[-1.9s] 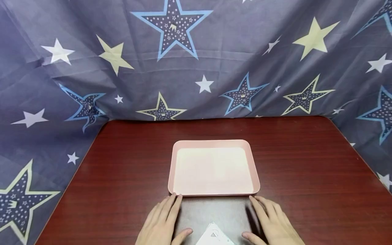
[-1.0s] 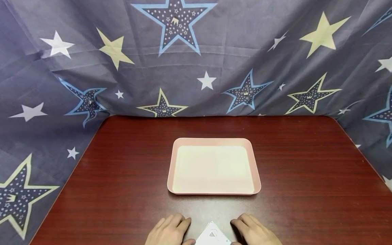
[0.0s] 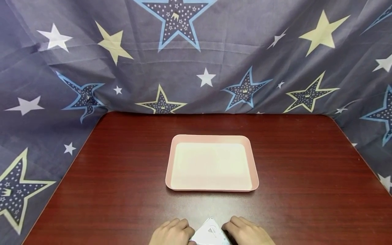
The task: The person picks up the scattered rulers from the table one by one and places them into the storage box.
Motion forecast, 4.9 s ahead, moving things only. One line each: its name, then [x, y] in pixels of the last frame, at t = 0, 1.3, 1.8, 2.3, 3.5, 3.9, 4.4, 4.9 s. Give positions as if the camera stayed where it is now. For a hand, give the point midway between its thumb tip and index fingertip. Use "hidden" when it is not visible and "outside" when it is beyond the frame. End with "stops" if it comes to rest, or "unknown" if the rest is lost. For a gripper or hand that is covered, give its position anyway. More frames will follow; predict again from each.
clear triangle ruler with blue markings: [210, 233] [214, 216] [216, 204] [217, 187] [212, 173] stops
left hand: [185, 240] [192, 219] [195, 207] [195, 193] [191, 179] [192, 178] [190, 177] [196, 175]
right hand: [214, 239] [219, 219] [219, 207] [221, 190] [219, 179] [216, 178] [217, 176] [215, 172]

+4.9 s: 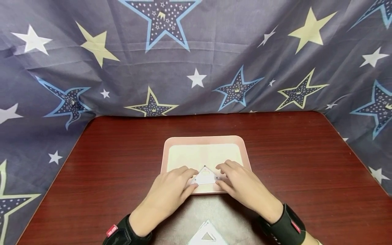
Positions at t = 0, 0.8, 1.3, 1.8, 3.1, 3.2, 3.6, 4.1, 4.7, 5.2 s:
clear triangle ruler with dark lettering: [208, 235] [208, 235] [208, 235] [208, 235] [207, 235] [207, 235] [208, 234] [209, 216] [209, 198] [209, 183]
left hand: [190, 179] [189, 207] [188, 218] [189, 227] [189, 242] [189, 242] [190, 239] [190, 221] [192, 204] [193, 189]
right hand: [210, 175] [210, 202] [210, 219] [213, 229] [213, 240] [212, 242] [213, 239] [211, 220] [211, 203] [212, 189]

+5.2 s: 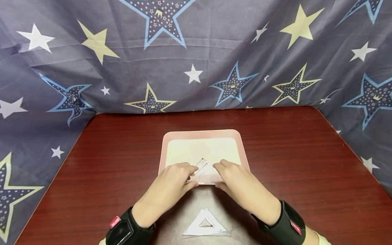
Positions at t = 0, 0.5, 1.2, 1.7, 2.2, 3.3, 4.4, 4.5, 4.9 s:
left hand: [190, 178] [191, 174] [190, 173] [188, 173] [187, 174] [193, 178] [192, 220] [192, 221] [195, 226]
right hand: [209, 178] [210, 171] [207, 171] [207, 170] [207, 172] [206, 179] [207, 214] stops

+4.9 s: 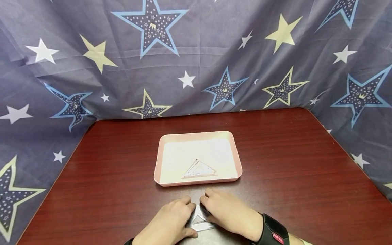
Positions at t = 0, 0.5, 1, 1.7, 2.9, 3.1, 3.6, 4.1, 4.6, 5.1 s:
clear triangle ruler with blue edge: [198, 218] [198, 216] [197, 209] [197, 190] [197, 171] stops
left hand: [188, 223] [189, 220] [187, 212] [186, 190] [185, 170] [185, 169] [185, 167] [184, 169] [184, 171] [182, 172]
right hand: [198, 212] [197, 216] [195, 210] [193, 189] [193, 169] [193, 168] [194, 166] [193, 168] stops

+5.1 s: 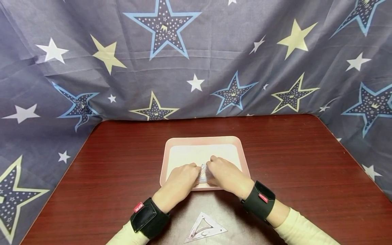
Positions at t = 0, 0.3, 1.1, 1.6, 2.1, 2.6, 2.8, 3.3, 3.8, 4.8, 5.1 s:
pinkish patterned triangle ruler: [204, 228] [204, 228] [204, 228] [204, 228] [204, 223] [208, 222] [207, 222] [206, 220] [204, 213] [205, 192] [206, 187]
left hand: [190, 177] [189, 177] [198, 186] [201, 200] [201, 216] [200, 221] [200, 224] [197, 222] [196, 214] [196, 193] [197, 188]
right hand: [202, 175] [204, 175] [206, 184] [209, 205] [207, 217] [207, 220] [209, 220] [208, 221] [205, 214] [204, 194] [205, 189]

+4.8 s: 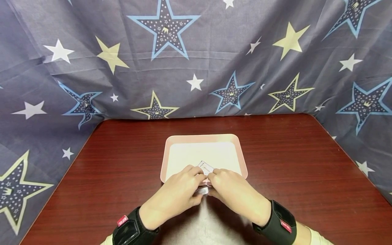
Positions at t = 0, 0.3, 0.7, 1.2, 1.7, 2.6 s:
pinkish patterned triangle ruler: [204, 186] [205, 182] [205, 175] [205, 171] [205, 171] [208, 171]
left hand: [195, 187] [196, 182] [196, 175] [198, 172] stops
right hand: [203, 187] [204, 183] [203, 177] [203, 173] [204, 174] [209, 171]

